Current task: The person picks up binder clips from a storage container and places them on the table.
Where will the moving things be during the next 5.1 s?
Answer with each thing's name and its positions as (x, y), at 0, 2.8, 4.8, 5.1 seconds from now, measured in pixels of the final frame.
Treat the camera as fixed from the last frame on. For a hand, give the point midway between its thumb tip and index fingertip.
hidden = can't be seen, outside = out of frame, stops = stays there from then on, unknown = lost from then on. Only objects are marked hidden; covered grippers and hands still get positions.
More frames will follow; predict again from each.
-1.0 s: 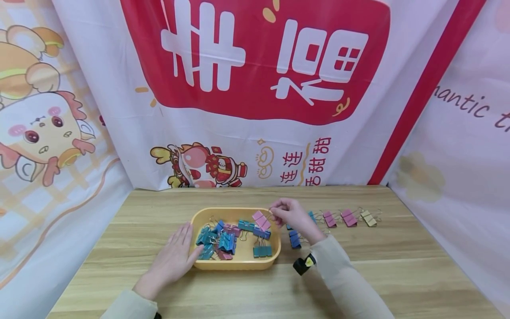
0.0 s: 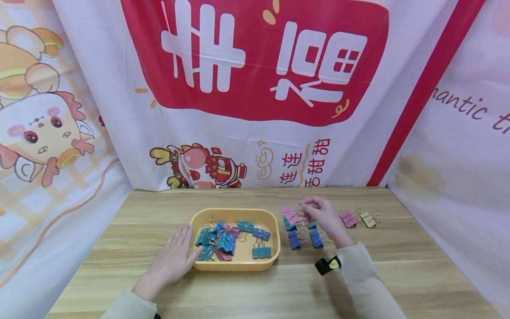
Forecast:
pink binder clip: (290, 214) (337, 237) hidden (338, 237)
right hand: (296, 205) (343, 229) (286, 209) (276, 216)

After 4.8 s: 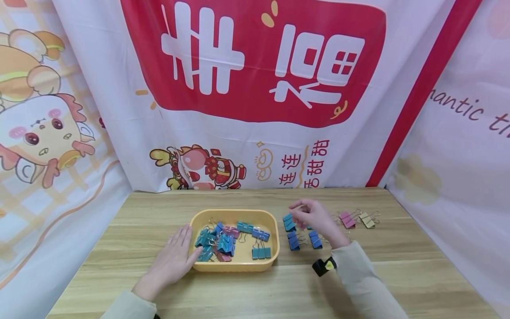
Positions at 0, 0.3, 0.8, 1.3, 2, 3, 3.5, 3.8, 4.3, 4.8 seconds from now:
teal binder clip: (261, 253) (261, 253) (261, 253) (261, 253) (261, 258) (256, 258) (261, 240) (273, 231) (289, 222) (309, 217)
right hand: (285, 210) (275, 217) (262, 228) (257, 230) (253, 239) (252, 247) (261, 229) (273, 220) (293, 212) (314, 206)

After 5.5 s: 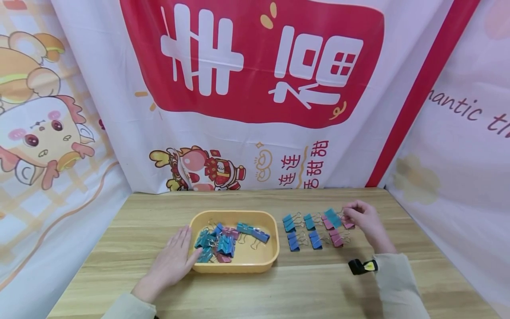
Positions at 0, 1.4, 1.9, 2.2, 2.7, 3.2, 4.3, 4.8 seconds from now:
teal binder clip: (333, 218) (356, 237) stops
right hand: (338, 209) (360, 227) (360, 227) (361, 227) (363, 225) (357, 210) (290, 204) (267, 216)

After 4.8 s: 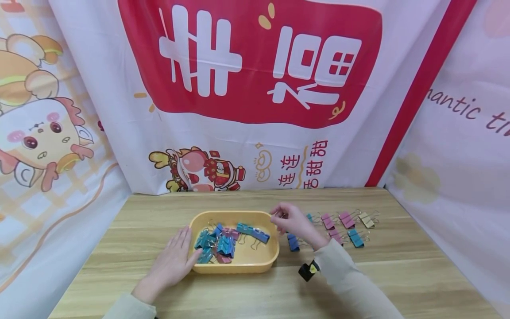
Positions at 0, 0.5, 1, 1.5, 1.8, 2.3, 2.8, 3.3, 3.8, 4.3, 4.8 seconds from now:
blue binder clip: (261, 236) (261, 236) (257, 238) (251, 240) (250, 249) (251, 240) (264, 229) (288, 222) (315, 213) (342, 209) (361, 212)
right hand: (267, 217) (254, 229) (251, 235) (248, 244) (247, 244) (255, 230) (270, 218) (292, 208) (320, 201) (347, 198) (368, 204)

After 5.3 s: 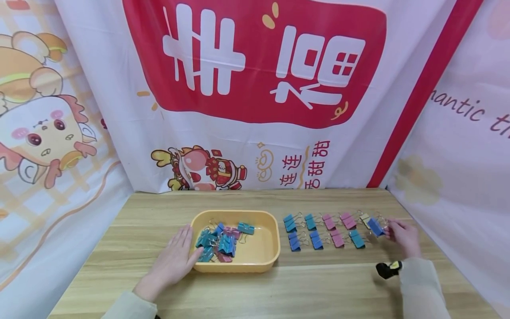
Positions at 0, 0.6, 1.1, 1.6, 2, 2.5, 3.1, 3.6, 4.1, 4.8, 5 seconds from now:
blue binder clip: (375, 227) (378, 237) stops
right hand: (380, 221) (384, 232) (386, 234) (389, 233) (388, 212) (365, 191) (319, 187) (286, 193) (250, 209) (220, 235) (216, 237)

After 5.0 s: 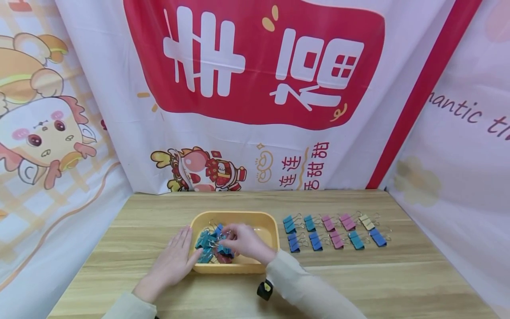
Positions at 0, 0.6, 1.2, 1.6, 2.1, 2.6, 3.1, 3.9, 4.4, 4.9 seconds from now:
teal binder clip: (223, 249) (223, 249) (223, 248) (231, 246) (247, 245) (264, 245) (282, 245) (297, 259) stops
right hand: (216, 238) (212, 239) (219, 243) (229, 241) (249, 239) (268, 239) (286, 241) (300, 255) stops

